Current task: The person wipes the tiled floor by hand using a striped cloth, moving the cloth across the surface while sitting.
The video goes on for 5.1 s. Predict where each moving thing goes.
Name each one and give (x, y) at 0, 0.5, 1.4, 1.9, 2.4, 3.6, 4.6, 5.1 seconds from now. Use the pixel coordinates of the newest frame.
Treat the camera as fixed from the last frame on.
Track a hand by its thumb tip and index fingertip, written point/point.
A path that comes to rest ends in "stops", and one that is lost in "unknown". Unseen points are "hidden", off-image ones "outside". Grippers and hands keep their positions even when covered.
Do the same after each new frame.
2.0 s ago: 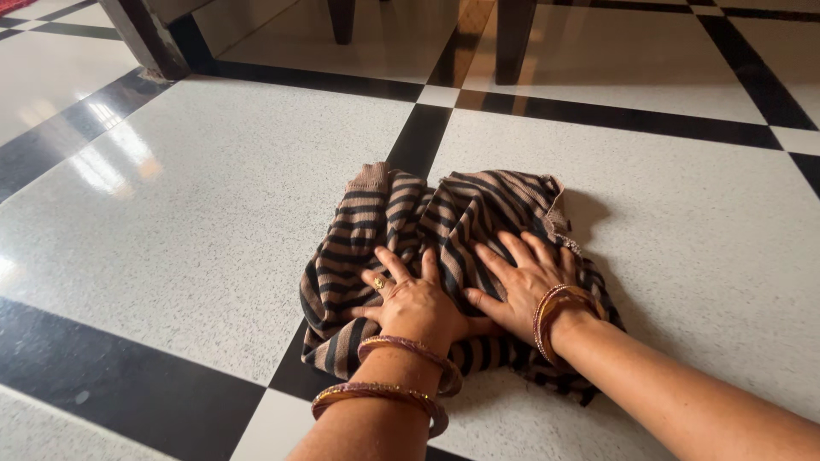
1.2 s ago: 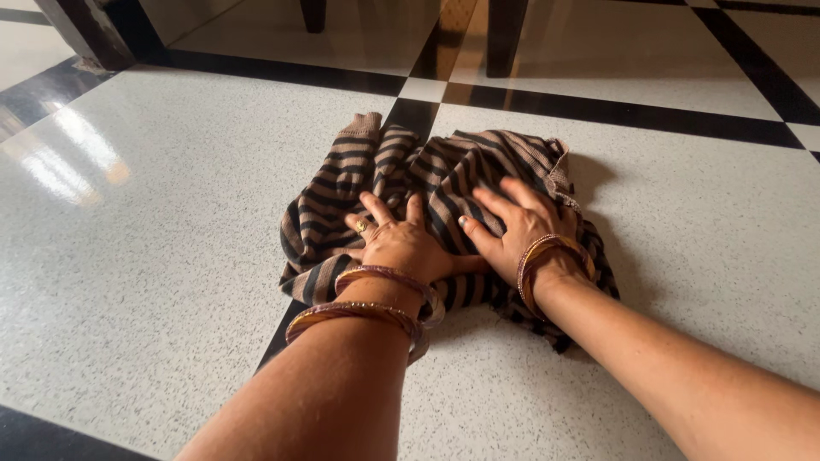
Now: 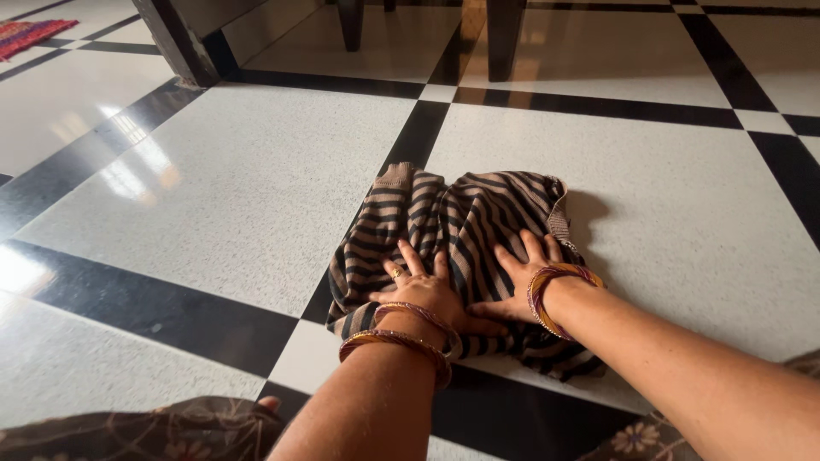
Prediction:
brown and black striped cloth: (461, 266) (447, 285) (456, 286) (475, 279) (495, 271) (522, 262) (546, 236) (540, 224)
left hand: (498, 335)/(440, 250) (494, 357)/(426, 284) (510, 351)/(429, 275) (526, 343)/(449, 266) (541, 334)/(466, 257) (560, 324)/(495, 244) (568, 293)/(520, 223) (565, 287)/(518, 219)
right hand: (472, 315)/(500, 244) (465, 341)/(486, 259) (467, 324)/(496, 257) (485, 311)/(517, 253) unknown

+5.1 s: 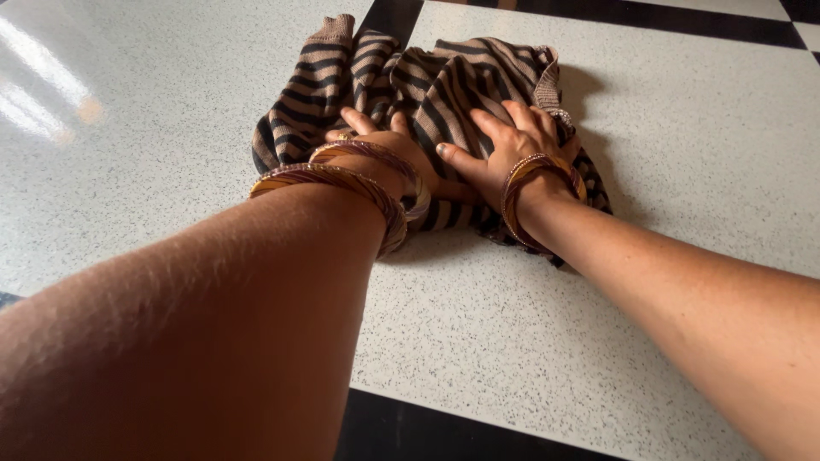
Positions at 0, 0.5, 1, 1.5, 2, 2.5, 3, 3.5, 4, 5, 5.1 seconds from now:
brown and black striped cloth: (429, 133) (368, 154) (324, 225) (298, 67) hidden hidden hidden hidden outside (586, 41) (582, 41)
left hand: (465, 208)/(403, 132) (426, 209)/(343, 141) (336, 287)/(278, 206) unknown
right hand: (443, 155)/(480, 114) (397, 167)/(423, 129) (385, 221)/(392, 185) outside unknown

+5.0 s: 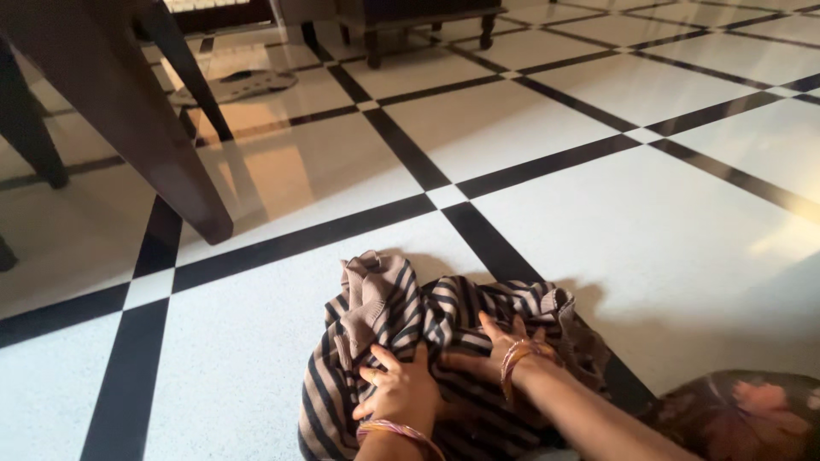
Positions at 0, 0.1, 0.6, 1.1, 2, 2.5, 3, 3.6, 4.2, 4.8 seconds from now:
brown and black striped cloth: (446, 359) (443, 353) (441, 361) (437, 366) (440, 368) (443, 368) (438, 365) (440, 361) (438, 380) (431, 383)
left hand: (430, 383)/(420, 337) (438, 394)/(421, 342) (462, 413)/(416, 341) (468, 412)/(407, 341) (465, 426)/(412, 343) (467, 430)/(415, 340) (459, 431)/(418, 342) (461, 427)/(416, 337) outside/(419, 365) (445, 460)/(420, 372)
right hand: (446, 364)/(486, 312) (440, 352)/(485, 315) (439, 359)/(482, 317) (431, 366)/(475, 326) (433, 369)/(476, 332) (434, 372)/(478, 335) (428, 372)/(471, 332) (430, 372)/(469, 332) (431, 423)/(453, 355) (440, 428)/(441, 379)

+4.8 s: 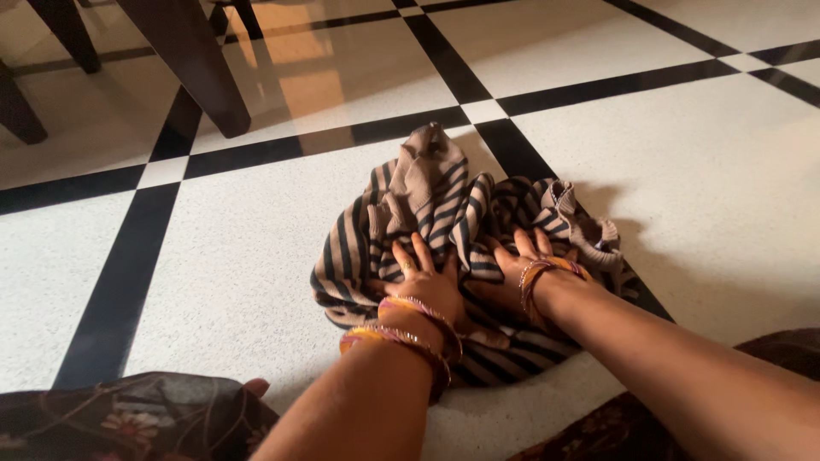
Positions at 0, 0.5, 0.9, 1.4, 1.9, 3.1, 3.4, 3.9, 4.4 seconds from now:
brown and black striped cloth: (464, 259) (468, 258) (470, 259) (475, 248) (476, 245) (479, 242) (479, 238) (484, 230) (466, 209)
left hand: (471, 328)/(453, 249) (466, 331)/(446, 268) (467, 306)/(451, 255) (484, 294)/(449, 241) (491, 299)/(450, 233) (508, 299)/(456, 228) (512, 299)/(458, 226) (516, 292)/(469, 225) (500, 272)/(448, 208)
right hand: (470, 297)/(474, 258) (474, 277)/(525, 222) (475, 274)/(527, 218) (475, 262)/(524, 213) (473, 256)/(522, 213) (479, 251)/(525, 210) (482, 251)/(527, 211) (481, 244)/(530, 204) (474, 229)/(513, 189)

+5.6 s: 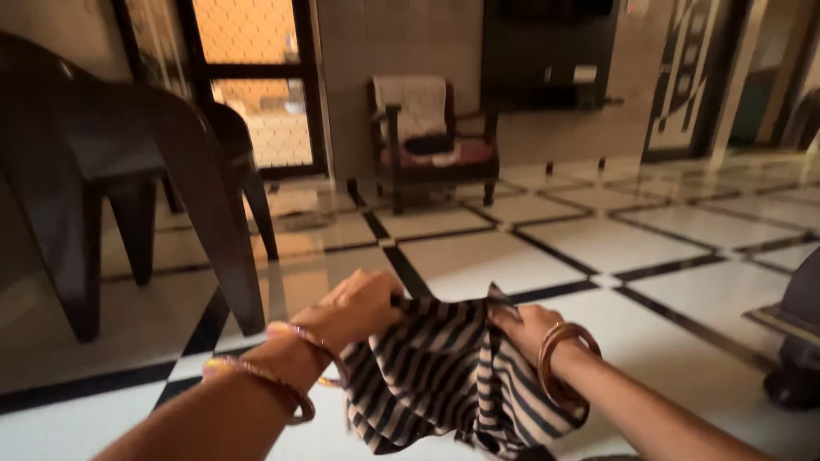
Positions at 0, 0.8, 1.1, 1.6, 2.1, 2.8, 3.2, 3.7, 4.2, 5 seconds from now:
brown and black striped cloth: (451, 371) (493, 264) (537, 268) (556, 301) (635, 273) (524, 252) (514, 379) (479, 392) (484, 388) (486, 396)
left hand: (398, 316)/(397, 307) (450, 157)/(465, 148) (492, 159)/(503, 147) (513, 211)/(512, 187) (571, 202)/(572, 182) (485, 202)/(489, 179) (491, 364)/(475, 333) (481, 456)/(452, 391) (491, 449)/(456, 381) outside/(455, 392)
right hand: (490, 316)/(516, 333) (559, 185)/(570, 211) (604, 204)/(626, 239) (621, 249)/(638, 272) (711, 214)/(746, 241) (590, 205)/(616, 213) (560, 378)/(572, 365) (463, 425)/(508, 403) (473, 411)/(519, 390) (477, 419)/(522, 396)

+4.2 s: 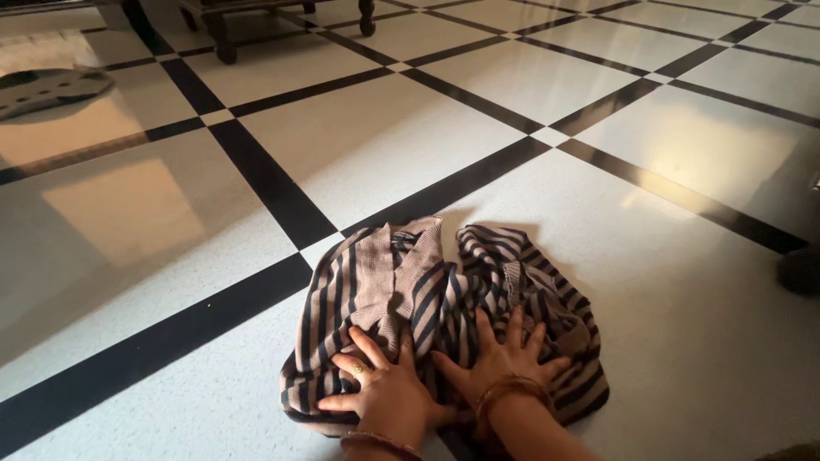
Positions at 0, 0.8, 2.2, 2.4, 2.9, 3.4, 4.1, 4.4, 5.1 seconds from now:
brown and black striped cloth: (442, 327) (448, 339) (436, 352) (437, 360) (444, 360) (447, 354) stops
left hand: (475, 418)/(400, 324) (472, 442)/(403, 340) outside/(405, 353) outside/(401, 360) outside/(401, 363) outside/(407, 368) outside/(407, 368) outside/(407, 350) outside/(408, 355)
right hand: (434, 362)/(483, 312) (442, 373)/(490, 321) (428, 401)/(463, 331) (429, 413)/(460, 339) (440, 429)/(469, 342) (449, 438)/(472, 339) (445, 427)/(467, 333) (447, 417)/(473, 331) (443, 411)/(473, 331)

